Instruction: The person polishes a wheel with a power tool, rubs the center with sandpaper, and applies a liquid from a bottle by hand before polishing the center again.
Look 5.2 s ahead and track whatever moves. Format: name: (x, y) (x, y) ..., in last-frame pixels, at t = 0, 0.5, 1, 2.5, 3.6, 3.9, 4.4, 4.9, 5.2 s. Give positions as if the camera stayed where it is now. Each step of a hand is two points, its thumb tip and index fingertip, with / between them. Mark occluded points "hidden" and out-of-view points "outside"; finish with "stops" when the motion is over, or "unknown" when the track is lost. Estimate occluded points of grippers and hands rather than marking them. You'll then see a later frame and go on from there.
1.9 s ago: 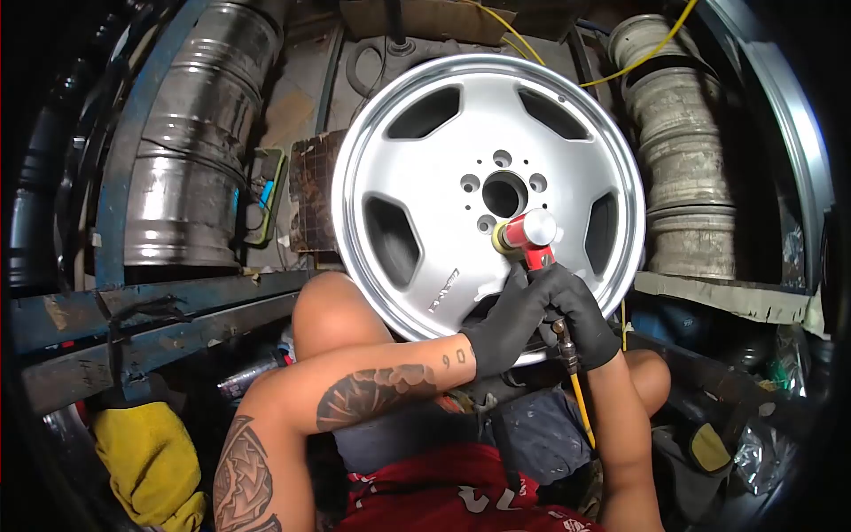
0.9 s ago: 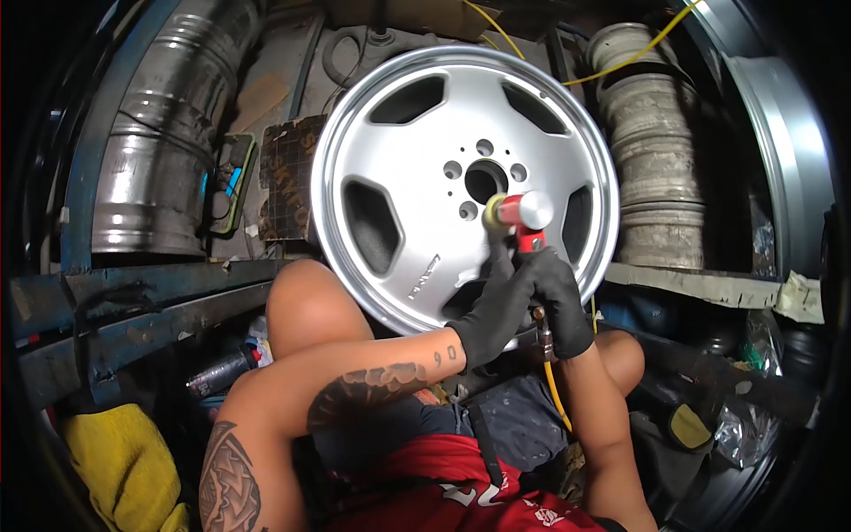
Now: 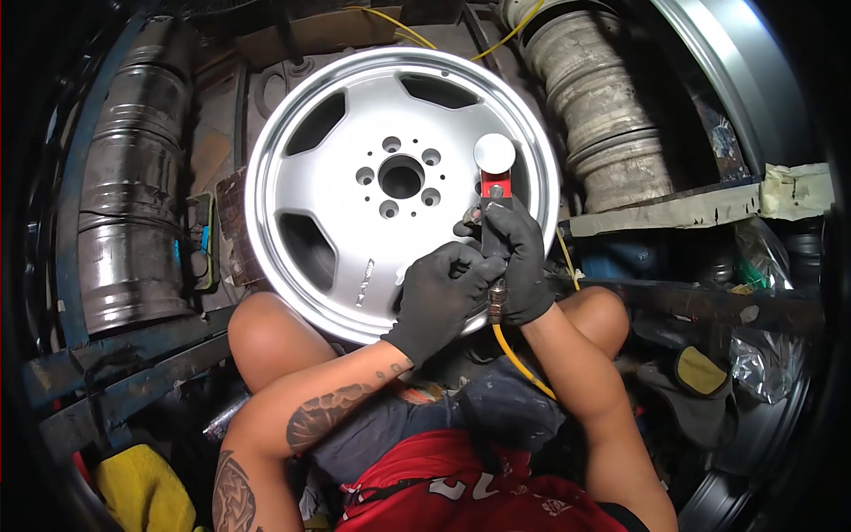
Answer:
red and silver pneumatic polisher: (496, 188) (472, 199) (432, 232) (423, 252) (430, 239) (428, 239) (434, 226) (426, 226) (424, 228)
left hand: (495, 265)/(486, 271) (488, 270)/(479, 282) (476, 285)/(480, 309) (459, 259)/(463, 266) (453, 249)/(451, 249) (453, 246)/(460, 249) (465, 237)/(477, 246) (460, 229)/(470, 249) (453, 232)/(463, 251)
right hand: (497, 209)/(482, 207) (472, 211)/(459, 224) (439, 237)/(430, 261) (434, 260)/(430, 278) (441, 259)/(434, 267) (438, 258)/(430, 265) (451, 251)/(437, 253) (439, 234)/(432, 252) (436, 238)/(430, 253)

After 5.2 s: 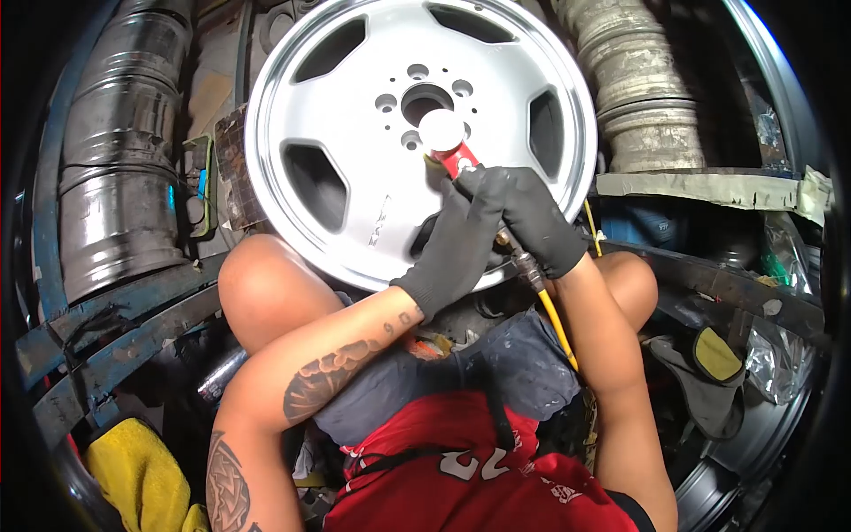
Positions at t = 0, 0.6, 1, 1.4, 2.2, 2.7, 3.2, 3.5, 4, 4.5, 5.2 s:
red and silver pneumatic polisher: (457, 160) (462, 156) (467, 156) (464, 158) (451, 196) (450, 183) (464, 170) (464, 171) (446, 177) (504, 178) (489, 182)
left hand: (495, 166)/(499, 191) (498, 177)/(498, 191) (499, 171)/(500, 198) (500, 176)/(503, 184) (486, 201)/(491, 205) (484, 187)/(501, 189) (499, 186)/(513, 188) (500, 186)/(512, 185) (486, 187)/(491, 191) (539, 192)/(523, 204) (525, 202)/(519, 208)
right hand: (472, 172)/(461, 190) (479, 172)/(465, 192) (483, 178)/(469, 194) (481, 188)/(462, 187) (468, 220)/(464, 222) (465, 206)/(456, 211) (480, 205)/(472, 201) (478, 206)/(468, 199) (466, 208)/(449, 199) (515, 194)/(495, 205) (505, 218)/(485, 213)

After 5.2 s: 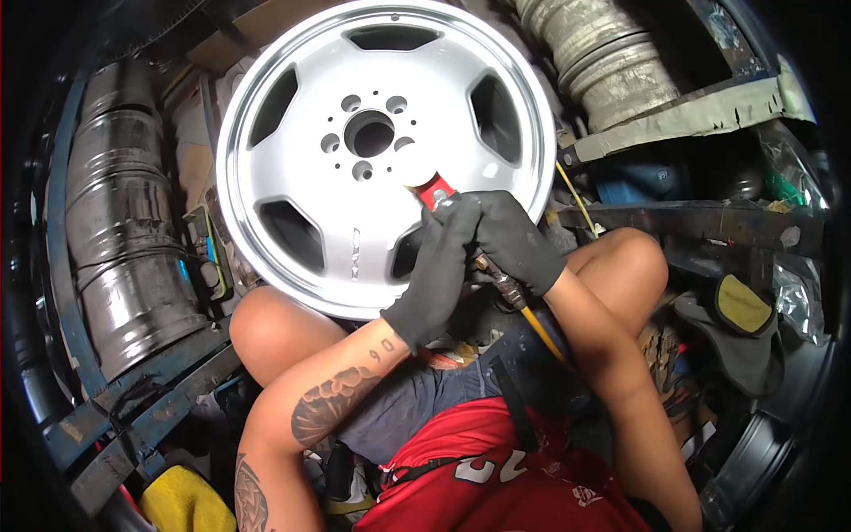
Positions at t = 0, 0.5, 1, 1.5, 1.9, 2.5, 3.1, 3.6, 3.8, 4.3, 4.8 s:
red and silver pneumatic polisher: (435, 192) (424, 192) (445, 186) (442, 180) (430, 173) (424, 185) (430, 181) (424, 187) (440, 177) (424, 188) (446, 181)
left hand: (469, 203)/(475, 207) (452, 198)/(471, 199) (478, 198)/(470, 208) (467, 203)/(478, 205) (443, 185)/(473, 185) (460, 199)/(473, 194) (462, 195)/(483, 194) (461, 201)/(473, 196) (472, 198)/(480, 193) (455, 200)/(471, 194) (482, 203)/(489, 204)
right hand: (462, 222)/(445, 222) (453, 221)/(438, 221) (466, 219)/(445, 218) (442, 212)/(454, 207) (447, 203)/(435, 195) (440, 213)/(428, 208) (436, 205)/(441, 212) (433, 210)/(435, 216) (446, 204)/(440, 209) (450, 216)/(441, 207) (450, 210)/(450, 211)

